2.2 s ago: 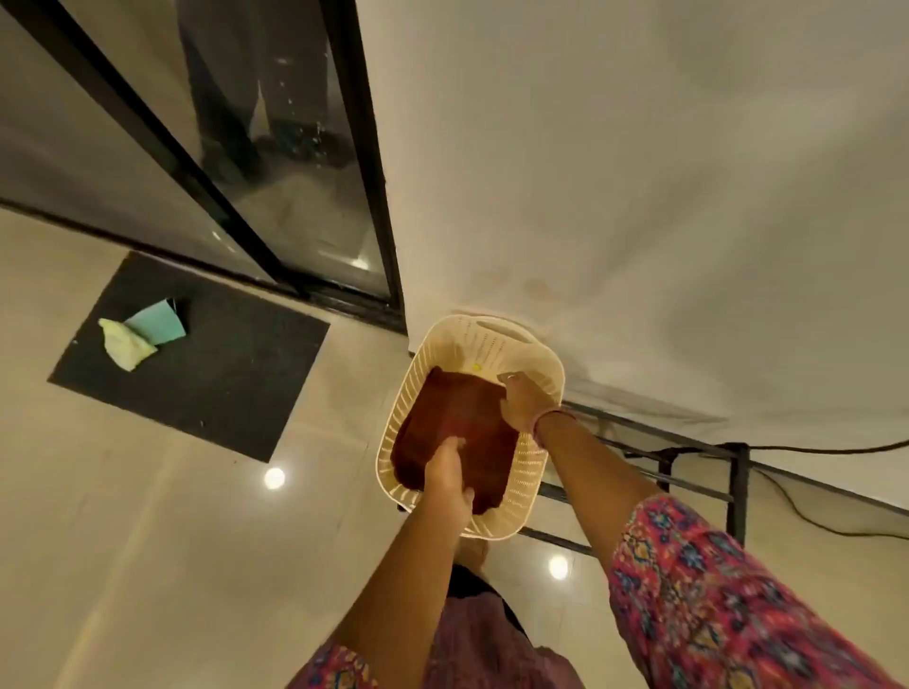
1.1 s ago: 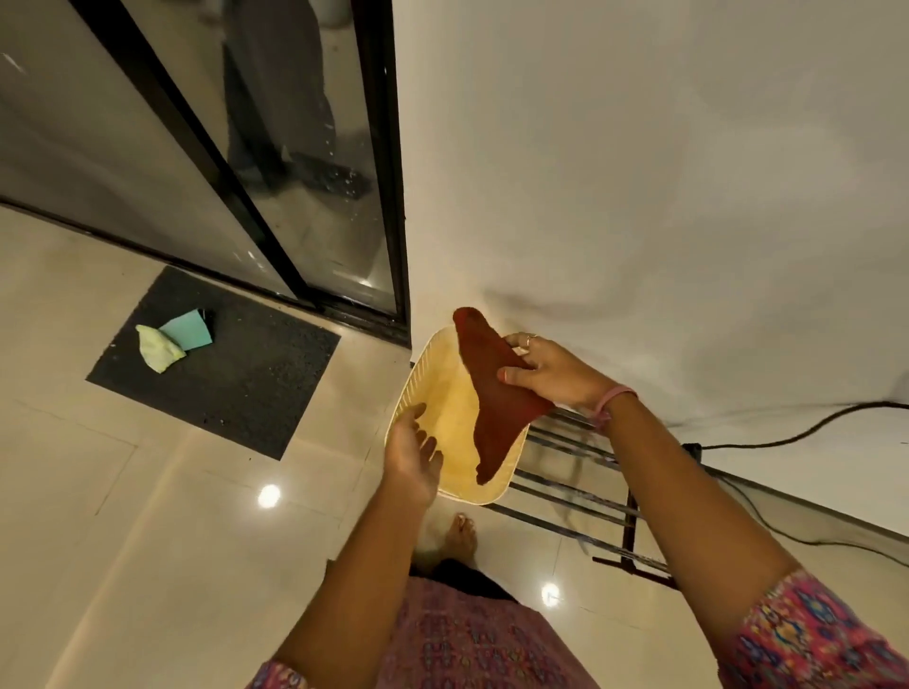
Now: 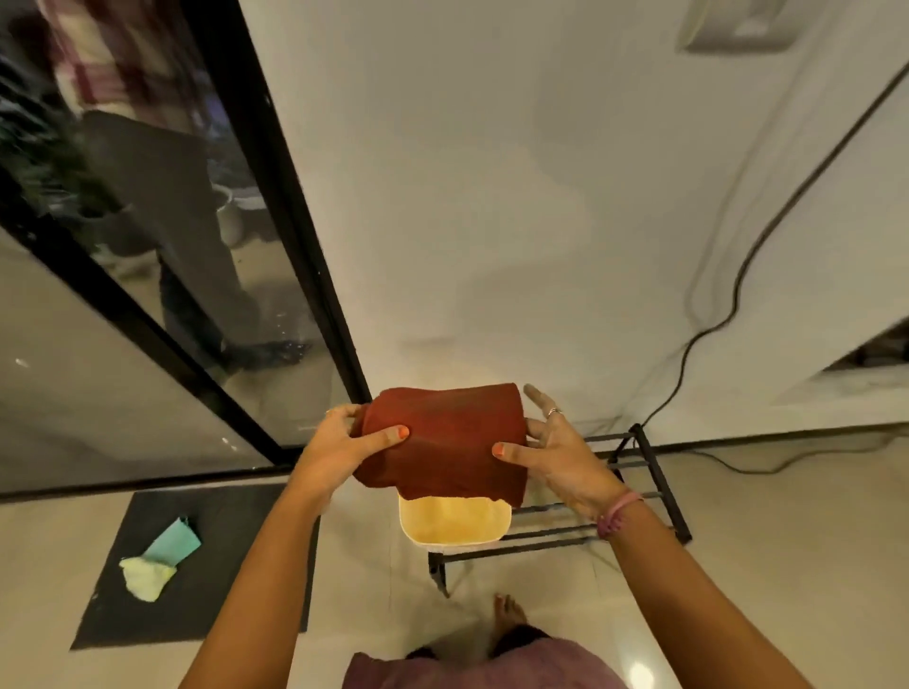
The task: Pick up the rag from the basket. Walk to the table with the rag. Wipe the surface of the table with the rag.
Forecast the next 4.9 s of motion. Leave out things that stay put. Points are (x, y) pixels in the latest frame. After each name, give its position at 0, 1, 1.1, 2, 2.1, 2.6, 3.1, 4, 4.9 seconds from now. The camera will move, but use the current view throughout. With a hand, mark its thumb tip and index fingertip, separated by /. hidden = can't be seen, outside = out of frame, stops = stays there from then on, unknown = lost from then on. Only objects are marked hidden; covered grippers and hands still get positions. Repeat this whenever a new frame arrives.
dark red rag: (447, 440) outside outside hidden hidden hidden hidden hidden hidden
left hand: (408, 425)/(378, 407) outside outside unknown
right hand: (493, 450)/(515, 389) outside outside unknown

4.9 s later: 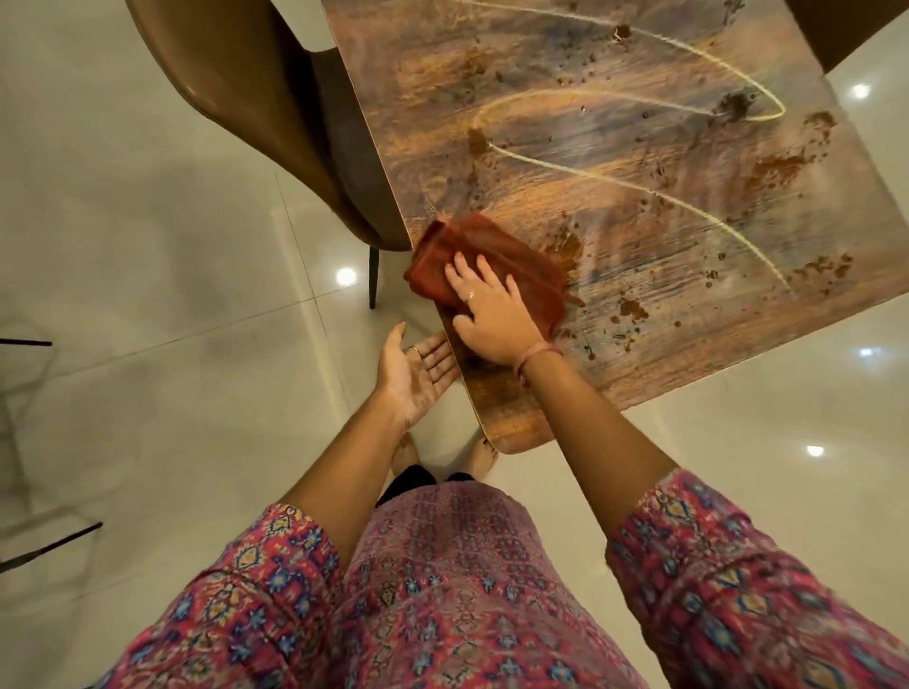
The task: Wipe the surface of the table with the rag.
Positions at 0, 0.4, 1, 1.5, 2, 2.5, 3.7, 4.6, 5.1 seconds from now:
dark red rag: (487, 281) (555, 372) (611, 330) (617, 291) (543, 256) (458, 278) (675, 271) (644, 372) (633, 355)
left hand: (406, 323)/(452, 336) (448, 319)/(477, 334) (448, 319)/(479, 333) (441, 326)/(476, 335) (444, 331)/(474, 332) (445, 336)/(476, 336) (458, 401)/(488, 391) (549, 435)/(592, 407) (566, 419)/(597, 402)
right hand: (462, 313)/(447, 264) (533, 407)/(526, 366) (577, 347)/(586, 308) (586, 304)/(594, 269) (522, 273)/(516, 237) (440, 307)/(429, 271) (642, 281)/(658, 245) (636, 416)/(614, 374) (616, 394)/(601, 353)

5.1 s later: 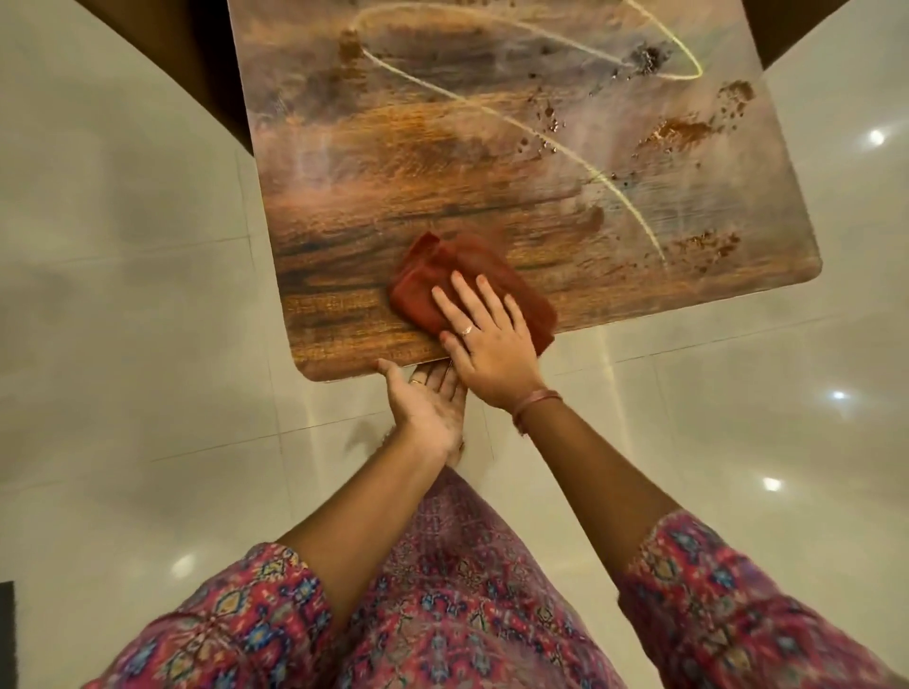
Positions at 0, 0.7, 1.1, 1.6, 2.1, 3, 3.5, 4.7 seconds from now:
dark red rag: (470, 296) (499, 301) (705, 230) (625, 204) (624, 202) (633, 247) (578, 252) (725, 204)
left hand: (383, 352)/(439, 348) (419, 336)/(464, 348) (481, 334)/(509, 347) (514, 327)/(538, 342) (514, 327)/(539, 331) (516, 330)/(550, 318) (520, 331)/(569, 315) (536, 328)/(572, 332)
right hand: (445, 335)/(438, 290) (479, 336)/(474, 295) (675, 234)/(695, 203) (616, 226)/(593, 194) (616, 228)/(589, 201) (630, 281)/(598, 254) (573, 286)/(542, 259) (697, 208)/(704, 172)

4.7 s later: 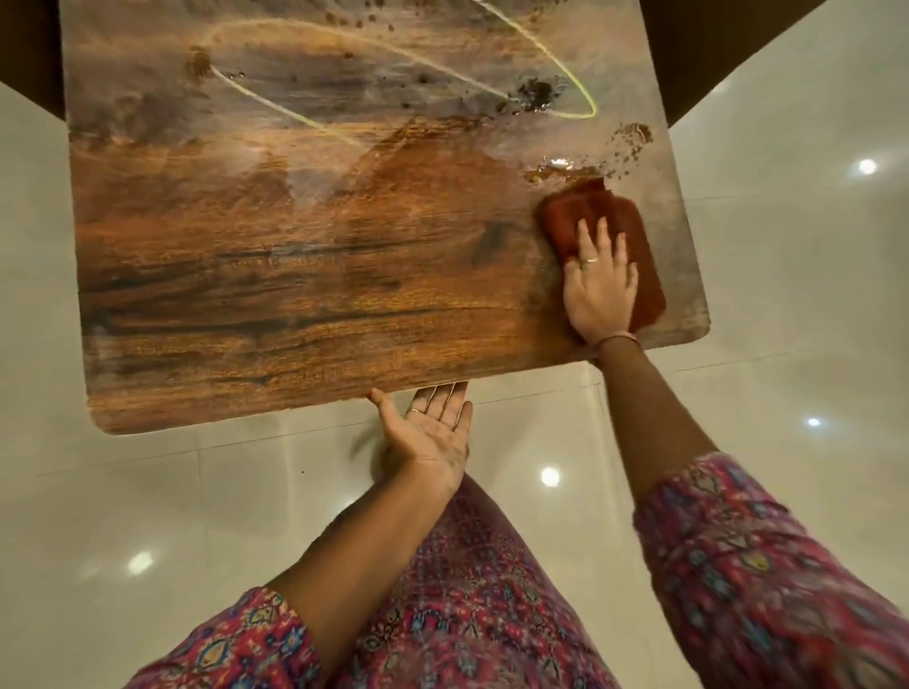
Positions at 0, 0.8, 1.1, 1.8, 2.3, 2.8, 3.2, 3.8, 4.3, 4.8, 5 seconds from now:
dark red rag: (602, 257) (581, 313) (657, 174) (632, 142) (674, 284) (644, 136) (666, 238) (609, 281) (571, 250) (622, 78) (625, 151)
left hand: (377, 384)/(437, 383) (505, 345)/(551, 353) (548, 332)/(567, 346) (555, 334)/(566, 343) (552, 336)/(561, 342) (548, 338)/(556, 359) (551, 334)/(565, 343) (528, 349)/(561, 330) (508, 359)/(532, 341) (505, 362)/(536, 350) (504, 365)/(528, 359)
right hand: (572, 259)/(584, 221) (563, 349)/(547, 309) (646, 194)/(639, 159) (621, 156)/(612, 123) (656, 303)/(655, 263) (634, 137)/(632, 105) (653, 247)/(650, 205) (606, 309)/(567, 289) (557, 275)/(532, 238) (608, 81)/(609, 47) (610, 149)/(610, 114)

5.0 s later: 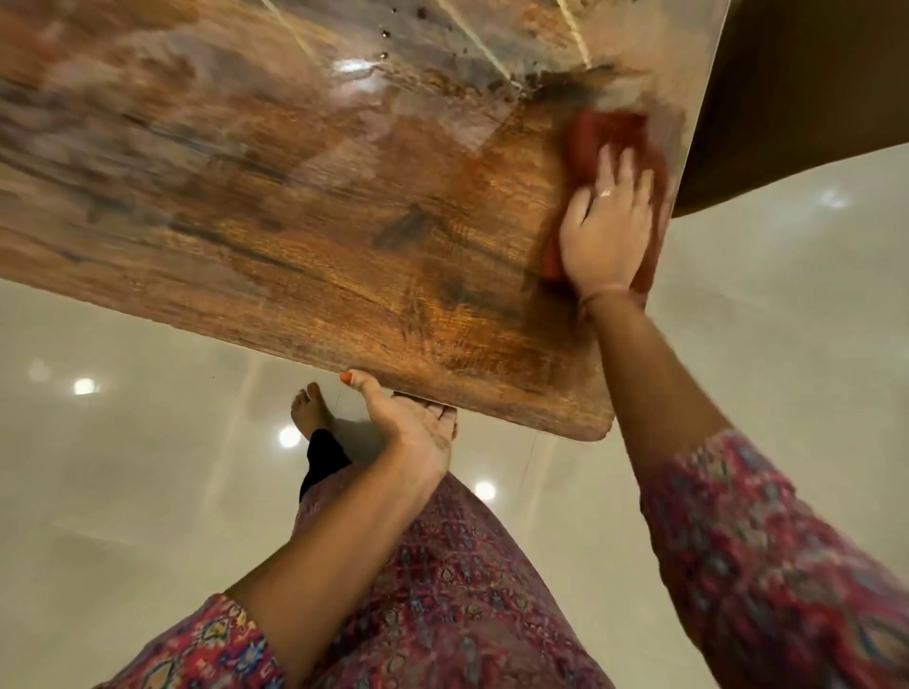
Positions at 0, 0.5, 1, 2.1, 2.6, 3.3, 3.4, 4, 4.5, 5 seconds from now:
dark red rag: (608, 199) (605, 140) (558, 319) (668, 105) (597, 361) (517, 364) (535, 347) (356, 318) (256, 183) (371, 124)
left hand: (351, 367)/(408, 373) (351, 366)/(413, 368) (356, 364)/(412, 363) (354, 365)/(399, 361) (357, 364)/(395, 367) (357, 365)/(421, 356) (355, 363)/(402, 351) (217, 338)/(303, 338) (110, 308)/(215, 317) (18, 281)/(143, 299)
right hand: (588, 188)/(611, 149) (584, 139)/(588, 94) (524, 317)/(541, 272) (658, 103)/(690, 77) (581, 353)/(611, 321) (485, 385)/(481, 329) (505, 357)/(502, 301) (324, 340)/(312, 281) (213, 186)/(229, 123) (332, 103)/(379, 61)

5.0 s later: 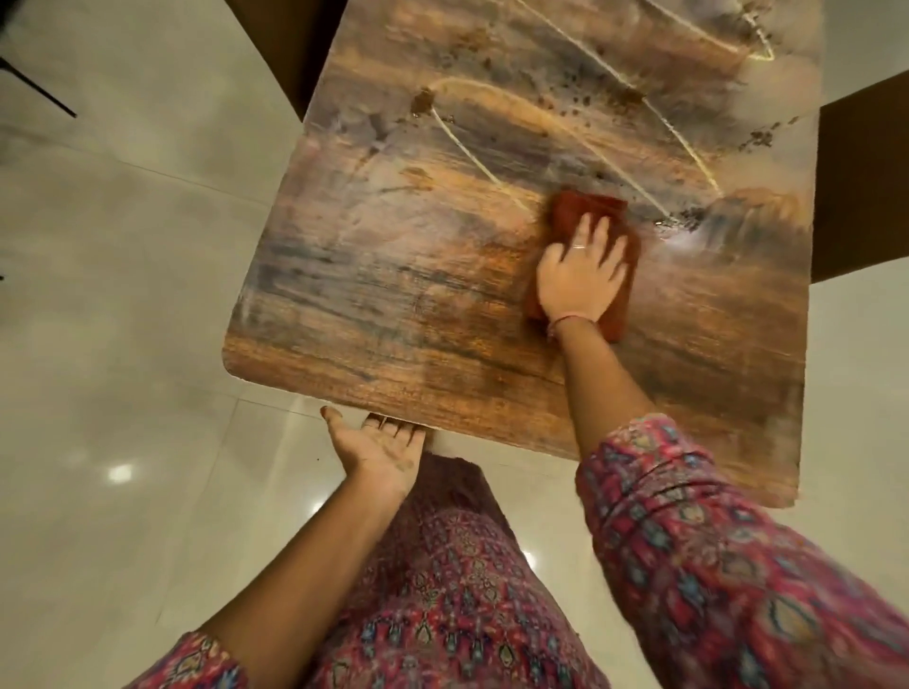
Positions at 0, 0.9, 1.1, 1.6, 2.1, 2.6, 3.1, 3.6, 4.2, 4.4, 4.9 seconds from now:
dark red rag: (584, 260) (431, 268) (521, 190) (297, 305) (404, 173) (282, 275) (354, 76) (338, 112) (500, 88) (487, 81) (511, 86)
left hand: (329, 401)/(387, 405) (244, 331)/(268, 322) (253, 313)/(285, 328) (228, 270)/(268, 290) (228, 270)/(271, 296) (228, 209)/(277, 245) (251, 116)/(301, 167) (270, 67)/(312, 119) (344, 29)/(350, 51) (351, 2)/(368, 40) outside/(370, 76)
right hand: (558, 248)/(589, 216) (412, 281)/(405, 235) (499, 172)/(535, 149) (263, 317)/(282, 267) (375, 160)/(409, 133) (247, 272)/(277, 228) (320, 58)/(346, 33) (308, 96)/(346, 72) (485, 62)/(523, 56) (478, 47)/(520, 56) (514, 51)/(550, 71)

